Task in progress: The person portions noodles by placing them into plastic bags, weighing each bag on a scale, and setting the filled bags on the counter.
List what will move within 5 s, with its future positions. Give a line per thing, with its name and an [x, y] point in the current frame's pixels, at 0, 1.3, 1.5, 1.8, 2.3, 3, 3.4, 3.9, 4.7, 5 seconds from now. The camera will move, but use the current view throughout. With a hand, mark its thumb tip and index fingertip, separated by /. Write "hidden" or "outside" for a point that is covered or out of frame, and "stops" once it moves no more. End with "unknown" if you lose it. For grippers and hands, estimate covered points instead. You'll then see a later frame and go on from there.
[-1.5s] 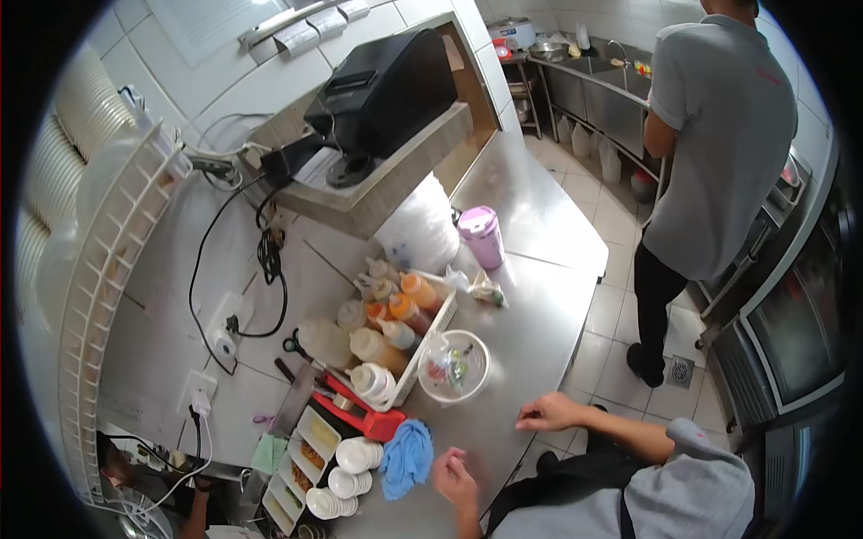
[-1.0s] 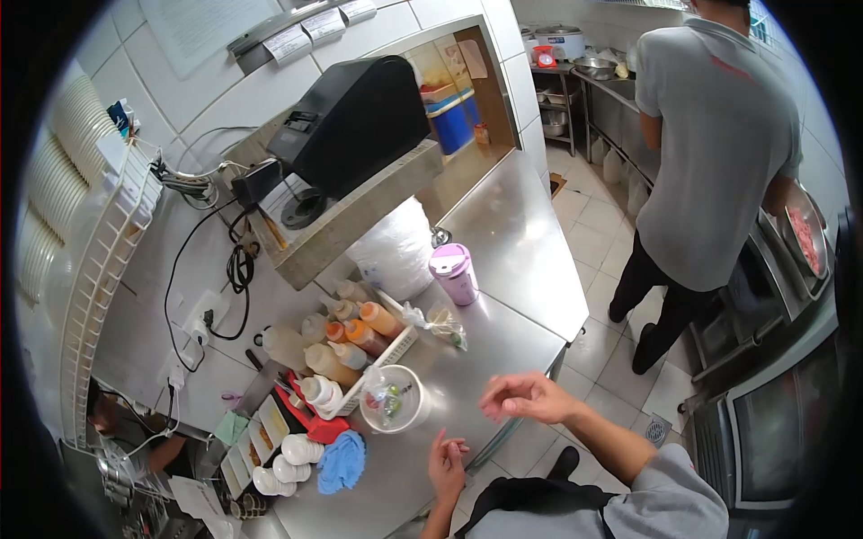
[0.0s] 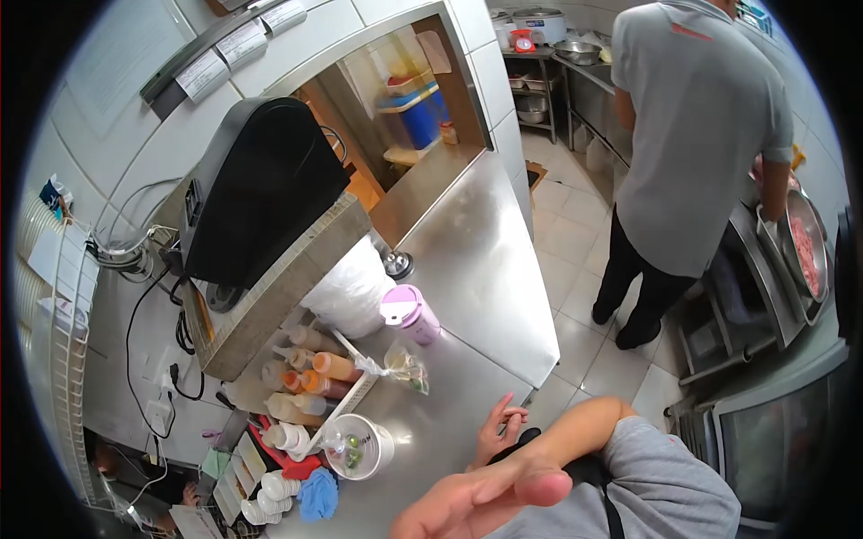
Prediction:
clear plastic bag: hidden hidden hidden hidden hidden hidden hidden [625, 40] [625, 25] [579, 55]
left hand: [518, 417]/[508, 393] [546, 220]/[543, 213] [526, 176]/[527, 173] [520, 154]/[521, 152] [542, 121]/[543, 123] [540, 75]/[540, 76] [528, 58]/[529, 59] [525, 54]/[525, 56] [533, 43]/[534, 45] [543, 36]/[542, 33]
right hand: [543, 472]/outside [613, 180]/[613, 174] [576, 201]/[579, 199] [575, 202]/[579, 205] [582, 159]/[584, 162] [563, 57]/[562, 62] [587, 36]/[588, 39] [628, 38]/[634, 42] [620, 18]/[623, 19] [578, 41]/[576, 40]

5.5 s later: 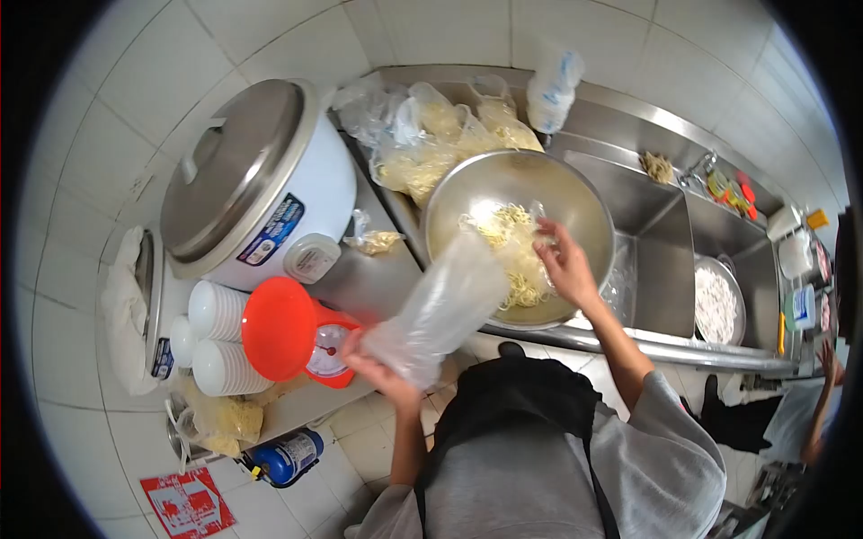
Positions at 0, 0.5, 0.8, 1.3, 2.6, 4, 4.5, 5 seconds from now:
clear plastic bag: [438, 310] [392, 278] [415, 290] [415, 290] [415, 290] [390, 271] [384, 252] [453, 207]
bunch of yellow noodles: [514, 256] [514, 256] [514, 256] [514, 256] [514, 256] [500, 256] [514, 252] [518, 233]
left hand: [405, 339]/[352, 333] [381, 331]/[352, 324] [518, 288]/[504, 267] [519, 233]/[513, 229] [553, 316]/[556, 310] [366, 308]/[363, 285] [356, 288]/[357, 255] [426, 237]/[421, 203]
right hand: [536, 245]/[541, 224] [543, 251]/[563, 227] [550, 229]/[550, 213] [510, 214]/[497, 217] [565, 215]/[515, 200] [492, 233]/[480, 207] [513, 234]/[503, 210] [527, 219]/[524, 198]

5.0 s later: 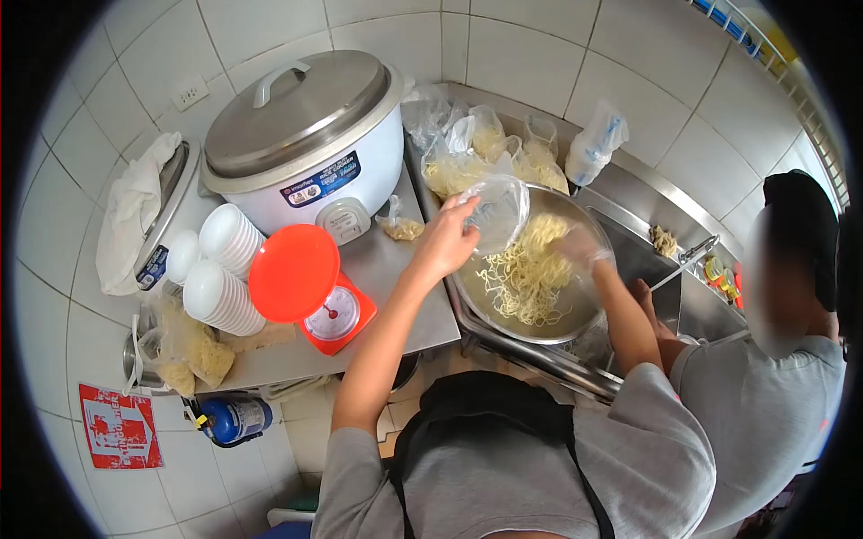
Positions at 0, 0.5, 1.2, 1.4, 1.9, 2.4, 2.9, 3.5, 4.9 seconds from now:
clear plastic bag: [495, 213] [533, 216] [521, 235] [527, 233] [507, 239] [483, 255] [477, 250] [310, 220] [274, 260]
bunch of yellow noodles: [534, 259] [578, 241] [525, 271] [529, 257] [515, 257] [478, 281] [462, 280] [269, 278] [277, 286]
left hand: [470, 227]/[473, 199] [515, 224]/[528, 203] [517, 243]/[513, 202] [526, 231]/[511, 197] [502, 224]/[481, 188] [482, 242]/[465, 207] [467, 237]/[456, 206] [267, 180]/[242, 149] [224, 245]/[210, 217]
right hand: [548, 247]/[548, 230] [572, 245]/[566, 222] [513, 236]/[512, 226] [549, 221]/[550, 202] [541, 228]/[536, 221] [497, 259]/[490, 229] [478, 219]/[475, 186] [325, 185]/[293, 172] [250, 217]/[253, 205]

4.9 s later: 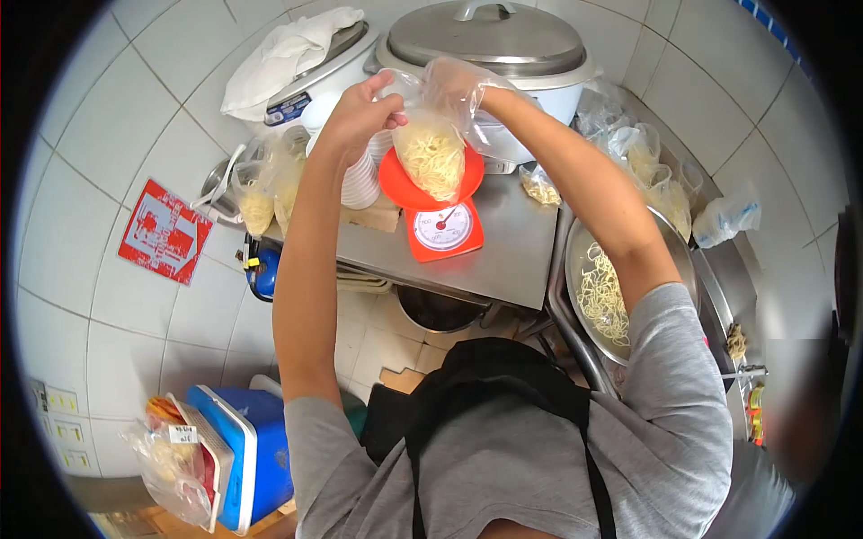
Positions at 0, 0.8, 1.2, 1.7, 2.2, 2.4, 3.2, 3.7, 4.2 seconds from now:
clear plastic bag: [429, 146] [435, 134] stops
handful of yellow noodles: [603, 294] [603, 294] [603, 294] [603, 294] [603, 294] [603, 294] [593, 287] [611, 275] [664, 134]
left hand: [398, 103]/[390, 78] [392, 112]/[394, 80] [391, 110]/[390, 79] [394, 106]/[395, 75] [390, 106]/[391, 77] [396, 103]/[396, 74] [396, 111]/[397, 81] [409, 109]/[404, 81] [420, 103]/[411, 73]
right hand: [425, 100]/[429, 92] [620, 276]/[631, 273] [648, 245]/[653, 251] [702, 237]/[697, 240] [742, 262]/[742, 266] [719, 256]/[717, 259] [590, 308]/[585, 282] [621, 265]/[625, 256] [672, 113]/[662, 109]

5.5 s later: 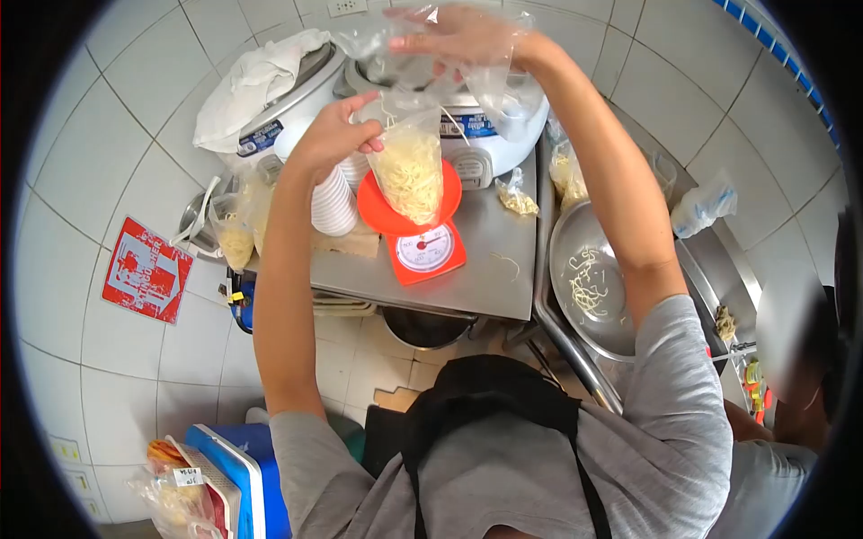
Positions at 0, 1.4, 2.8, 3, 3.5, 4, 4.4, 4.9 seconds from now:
clear plastic bag: [407, 159] [399, 159] [403, 160] [402, 158] [403, 160] [386, 162] stops
small clump of noodle strands: [587, 280] [587, 280] [587, 280] [587, 280] [587, 280] [587, 280] [580, 292] [576, 310]
left hand: [378, 127]/[375, 99] [351, 141]/[357, 111] [346, 141]/[351, 108] [341, 140]/[349, 108] [345, 133]/[337, 102] [382, 132]/[357, 91] [557, 273]/[540, 256] [560, 272]/[552, 270]
right hand: [390, 54]/[392, 25] [396, 45]/[390, 25] [379, 65]/[383, 49] [375, 102]/[355, 87] [364, 66]/[360, 46] [612, 210]/[619, 177] [579, 280]/[576, 260] [589, 300]/[584, 290]

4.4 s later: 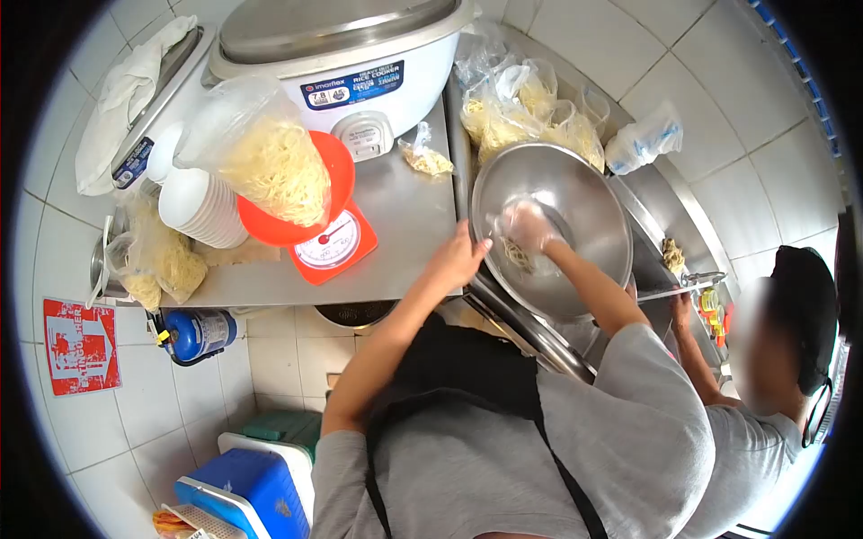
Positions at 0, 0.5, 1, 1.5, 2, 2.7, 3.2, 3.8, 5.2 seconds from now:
small clump of noodle strands: [514, 248] [511, 269] [504, 261] [546, 229] [300, 8] [220, 60] hidden hidden hidden
left hand: [486, 241]/[463, 222] [490, 239]/[480, 235] [485, 240]/[476, 232] [431, 226]/[428, 215] [165, 140]/[167, 126] [197, 145]/[204, 106] [196, 131]/[199, 99] [168, 213]/[168, 183] [491, 253]/[487, 242]
right hand: [511, 235]/[505, 213] [525, 257]/[519, 247] [496, 272]/[494, 270] [543, 219]/[539, 221] outside [223, 43]/[235, 35] [216, 36]/[244, 28] [511, 214]/[501, 196] [524, 299]/[522, 295]

